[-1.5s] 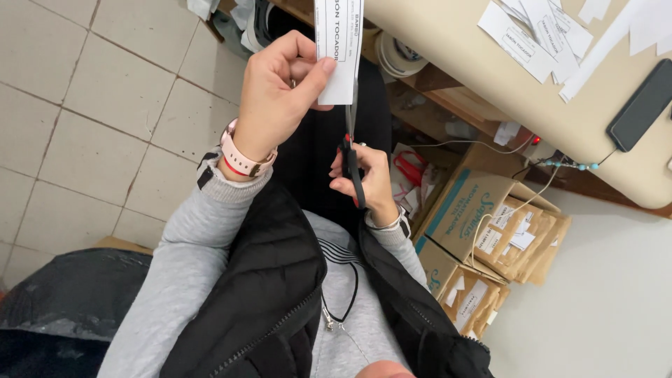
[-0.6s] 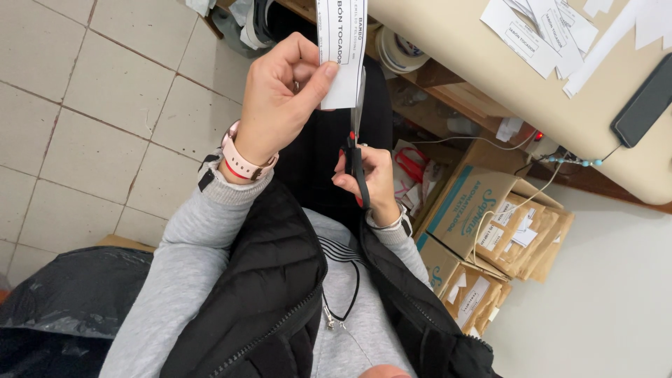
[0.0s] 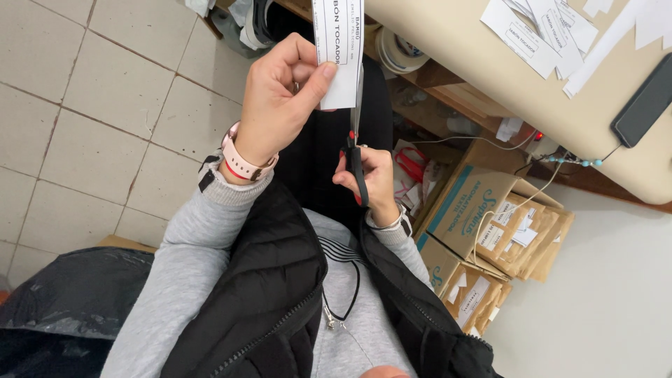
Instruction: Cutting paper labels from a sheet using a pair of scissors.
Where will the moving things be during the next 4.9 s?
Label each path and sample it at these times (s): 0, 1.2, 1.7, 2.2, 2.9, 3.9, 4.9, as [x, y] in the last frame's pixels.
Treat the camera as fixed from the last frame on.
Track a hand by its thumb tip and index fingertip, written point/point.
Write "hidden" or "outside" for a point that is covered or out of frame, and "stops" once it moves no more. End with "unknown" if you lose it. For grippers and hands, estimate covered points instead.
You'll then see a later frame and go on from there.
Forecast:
red and black scissors: [353, 138] [356, 138] [356, 140] [356, 137] [366, 143] [360, 141] [361, 137]
white printed paper label: [338, 50] [345, 60] [345, 64] [346, 62] [361, 72] [351, 90] [354, 96]
left hand: [330, 68]/[321, 73] [344, 69]/[330, 78] [345, 71]/[336, 79] [347, 73]/[336, 80] [357, 99]/[350, 103] [355, 69]/[347, 69] [360, 77]/[345, 81]
right hand: [332, 177]/[341, 171] [334, 177]/[343, 169] [334, 173]/[342, 169] [333, 167]/[342, 164] [339, 169]/[347, 161] [336, 170]/[344, 164] [338, 161]/[344, 159]

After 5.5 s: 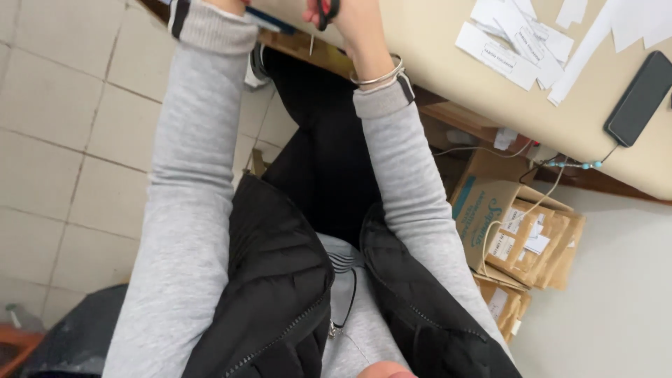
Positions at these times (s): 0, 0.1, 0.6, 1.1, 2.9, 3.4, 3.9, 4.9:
red and black scissors: [328, 11] [335, 13] [502, 56] [548, 83] outside stops
white printed paper label: [390, 61] [399, 54] [436, 21] hidden hidden hidden hidden hidden
stack of cut paper labels: [513, 44] [513, 44] [513, 44] [513, 44] [470, 54] [490, 43] [490, 52] [481, 49]
left hand: [308, 1]/[300, 11] outside [365, 44]/[360, 39] [416, 356]/[402, 355] [440, 102]/[452, 94] [450, 78]/[472, 42] [456, 41]/[461, 25] unknown
right hand: outside/[318, 8] outside/[321, 4] [468, 45]/[481, 39] [526, 91]/[541, 82] [466, 86]/[505, 62] [492, 62]/[508, 57] [511, 62]/[526, 53] [495, 63]/[529, 45]

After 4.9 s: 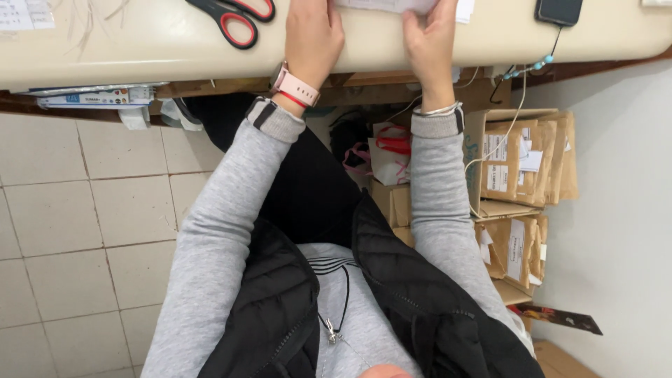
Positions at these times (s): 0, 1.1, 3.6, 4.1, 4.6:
red and black scissors: [229, 14] [229, 14] [321, 23] [298, 86] [312, 79]
stack of cut paper labels: [382, 5] [377, 4] outside stops
right hand: [406, 9]/outside [412, 4]/outside [327, 39]/[332, 27] [276, 115]/[284, 112] [283, 108]/[288, 94]

